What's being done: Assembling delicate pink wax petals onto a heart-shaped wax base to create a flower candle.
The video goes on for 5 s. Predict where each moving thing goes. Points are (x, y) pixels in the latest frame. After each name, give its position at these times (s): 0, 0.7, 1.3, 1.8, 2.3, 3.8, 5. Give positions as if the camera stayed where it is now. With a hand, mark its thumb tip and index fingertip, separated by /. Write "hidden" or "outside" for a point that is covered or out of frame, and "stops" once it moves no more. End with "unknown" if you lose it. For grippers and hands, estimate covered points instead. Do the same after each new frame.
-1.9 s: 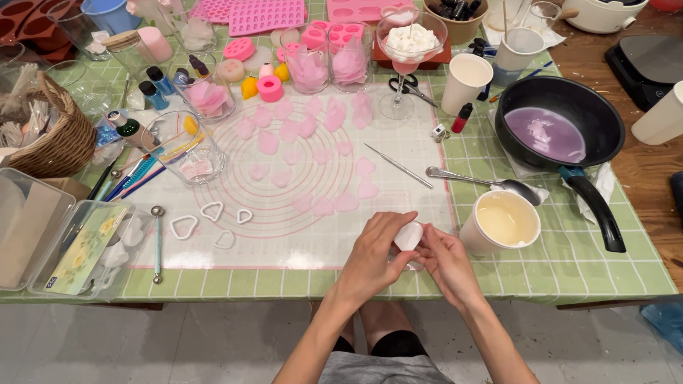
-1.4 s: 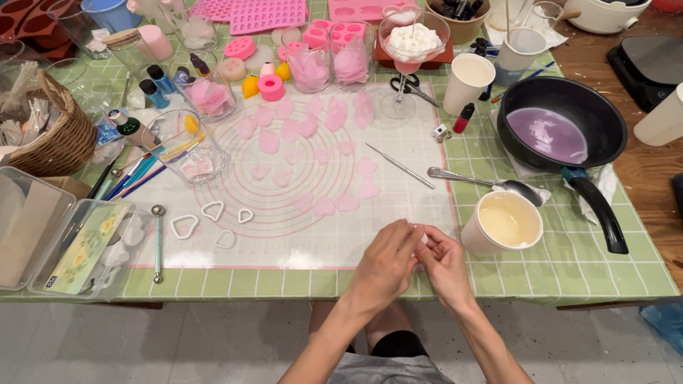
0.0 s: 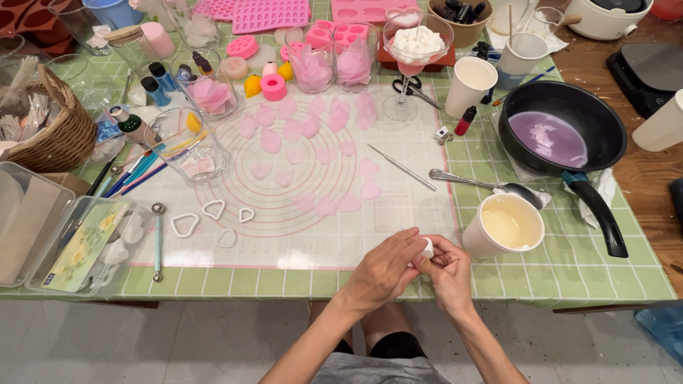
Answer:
white silicone petal mold top half: (426, 247) (408, 241) (398, 238) (359, 222) hidden (343, 235) (343, 235)
white silicone petal mold bottom half: hidden hidden (409, 246) (403, 241) (399, 243) (397, 229) (405, 230)
left hand: (418, 271)/(421, 241) (419, 263)/(407, 218) (408, 256)/(388, 220) (374, 239)/(351, 209) (384, 232)/(380, 220) (392, 243)/(394, 232) (402, 237)/(399, 224)
right hand: (415, 255)/(414, 239) (434, 234)/(409, 233) (423, 235)/(402, 237) (424, 235)/(403, 236) (418, 239)/(403, 233) stops

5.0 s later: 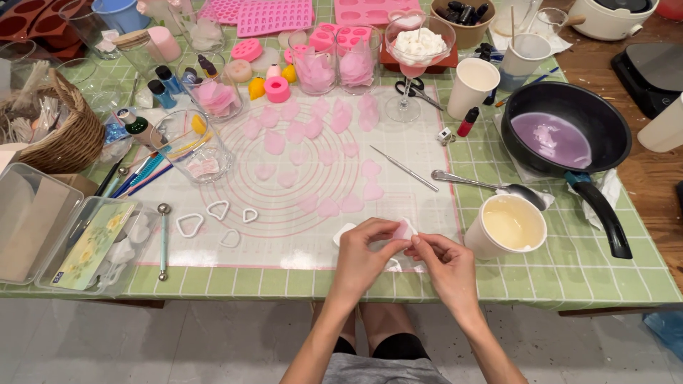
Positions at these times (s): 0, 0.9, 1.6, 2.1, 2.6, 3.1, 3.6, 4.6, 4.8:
thin pink wax petal: (401, 230) (379, 217) (398, 227) (400, 229) (399, 223) (396, 220) (386, 219) (367, 211) (362, 209)
left hand: (404, 238)/(400, 225) (365, 220)/(371, 215) (391, 230)/(392, 219) (392, 225)/(394, 222) (391, 223)/(393, 217) (386, 221)/(388, 215) (376, 219)/(377, 214) (359, 212)/(360, 208) (358, 213)/(354, 203)
right hand: (417, 243)/(412, 237) (423, 243)/(416, 242) (401, 245)/(397, 227) (405, 238)/(389, 233) (404, 231)/(391, 225) (397, 232)/(387, 221) (392, 226)/(386, 214) (378, 213)/(378, 201) (374, 212)/(375, 201)

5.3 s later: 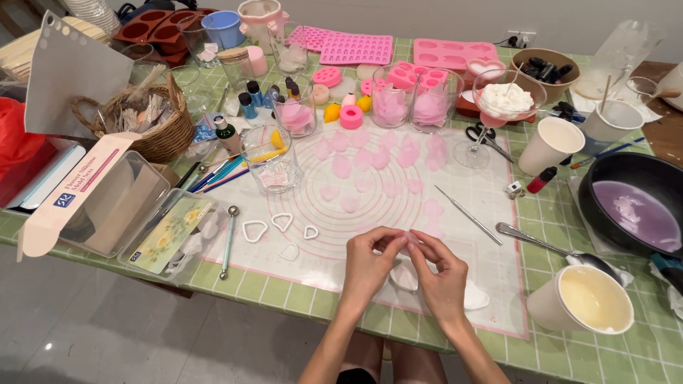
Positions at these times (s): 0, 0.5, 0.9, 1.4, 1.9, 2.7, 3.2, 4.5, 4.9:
thin pink wax petal: (408, 239) (380, 207) stops
left hand: (402, 238)/(403, 234) (379, 199)/(377, 199) (365, 196)/(370, 191) (371, 202)/(371, 199) (384, 172)/(385, 167) (431, 205)/(434, 198) (432, 197)/(432, 195) (436, 194)/(433, 191) (415, 205)/(417, 197)
right hand: (411, 249)/(414, 232) (462, 247)/(462, 232) (470, 242)/(467, 229) (473, 244)/(469, 232) (466, 295)/(489, 268) (455, 307)/(474, 273) (454, 310)/(471, 275) (467, 316)/(480, 273) (459, 270)/(461, 248)

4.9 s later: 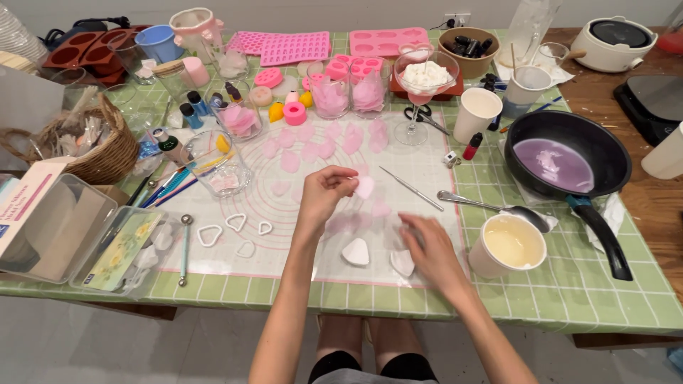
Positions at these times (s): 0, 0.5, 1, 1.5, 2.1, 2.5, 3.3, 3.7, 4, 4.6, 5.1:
white silicone petal mold top half: (355, 252) (355, 252) (355, 252) (355, 252) (355, 252) (355, 252) (355, 252) (355, 252) (355, 252) (367, 248) (412, 252)
thin pink wax petal: (364, 188) (343, 204) (338, 206) (389, 235) (417, 255) (418, 255) (418, 257) (418, 256) (415, 257) (413, 257) hidden
left hand: (354, 182)/(356, 175) (335, 197)/(337, 192) (333, 201)/(334, 192) (386, 227)/(389, 223) (411, 249)/(411, 244) (407, 252)/(413, 245) (410, 254)/(413, 248) (408, 250)/(408, 244) (402, 244)/(404, 236) (377, 261)/(371, 232) (423, 264)/(417, 230)
right hand: (403, 235)/(402, 215) (381, 198)/(382, 197) (409, 186)/(414, 180) (564, 153)/(553, 145) (442, 262)/(431, 240) (432, 264)/(424, 243) (428, 272)/(423, 257) (428, 270)/(424, 254) (427, 270)/(424, 253) (425, 271)/(422, 252) (441, 258)/(433, 240)

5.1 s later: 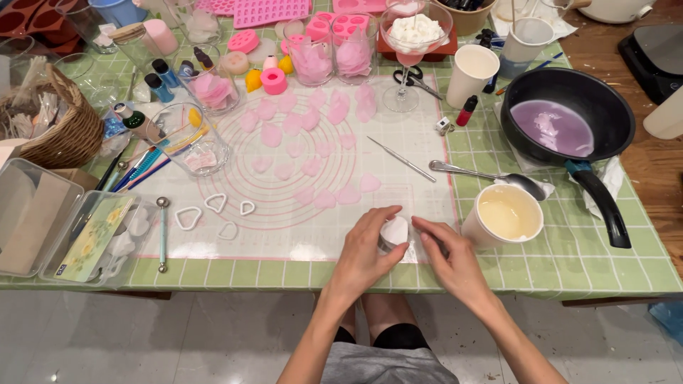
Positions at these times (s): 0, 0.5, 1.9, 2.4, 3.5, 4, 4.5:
left hand: (404, 245)/(397, 208) (401, 248)/(401, 224) (382, 269)/(400, 241) (383, 258)/(401, 243) (373, 247)/(388, 229) (369, 249)/(386, 224) (370, 255)/(385, 223)
right hand: (424, 236)/(416, 217) (420, 243)/(407, 226) (426, 258)/(405, 238) (427, 254)/(406, 237) (397, 233)/(400, 224) stops

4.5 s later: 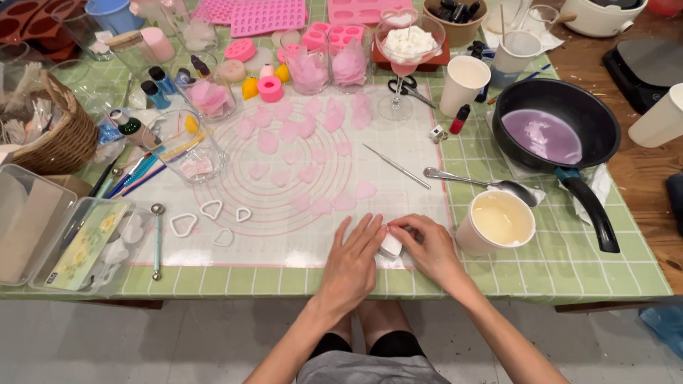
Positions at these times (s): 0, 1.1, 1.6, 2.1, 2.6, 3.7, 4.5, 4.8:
white silicone petal mold top half: (391, 244) (396, 239) (394, 237) (395, 240) (396, 235) hidden (339, 225) hidden
white silicone petal mold bottom half: hidden hidden hidden hidden (411, 232) (389, 241) (391, 252) (390, 258)
thin pink wax petal: hidden hidden hidden hidden hidden (390, 240) (388, 250) (388, 256)
left hand: (367, 257)/(382, 226) (374, 253)/(389, 235) (378, 257)/(392, 246) (383, 264)/(392, 251) (390, 252)/(396, 232) (369, 237)/(371, 227) (379, 236)/(380, 223) (376, 238)/(379, 226)
right hand: (395, 232)/(396, 223) (396, 228)/(395, 209) (400, 235)/(398, 202) (399, 239)/(396, 210) (392, 265)/(404, 198) (390, 262)/(409, 200) (408, 249)/(408, 217) (410, 249)/(405, 217)

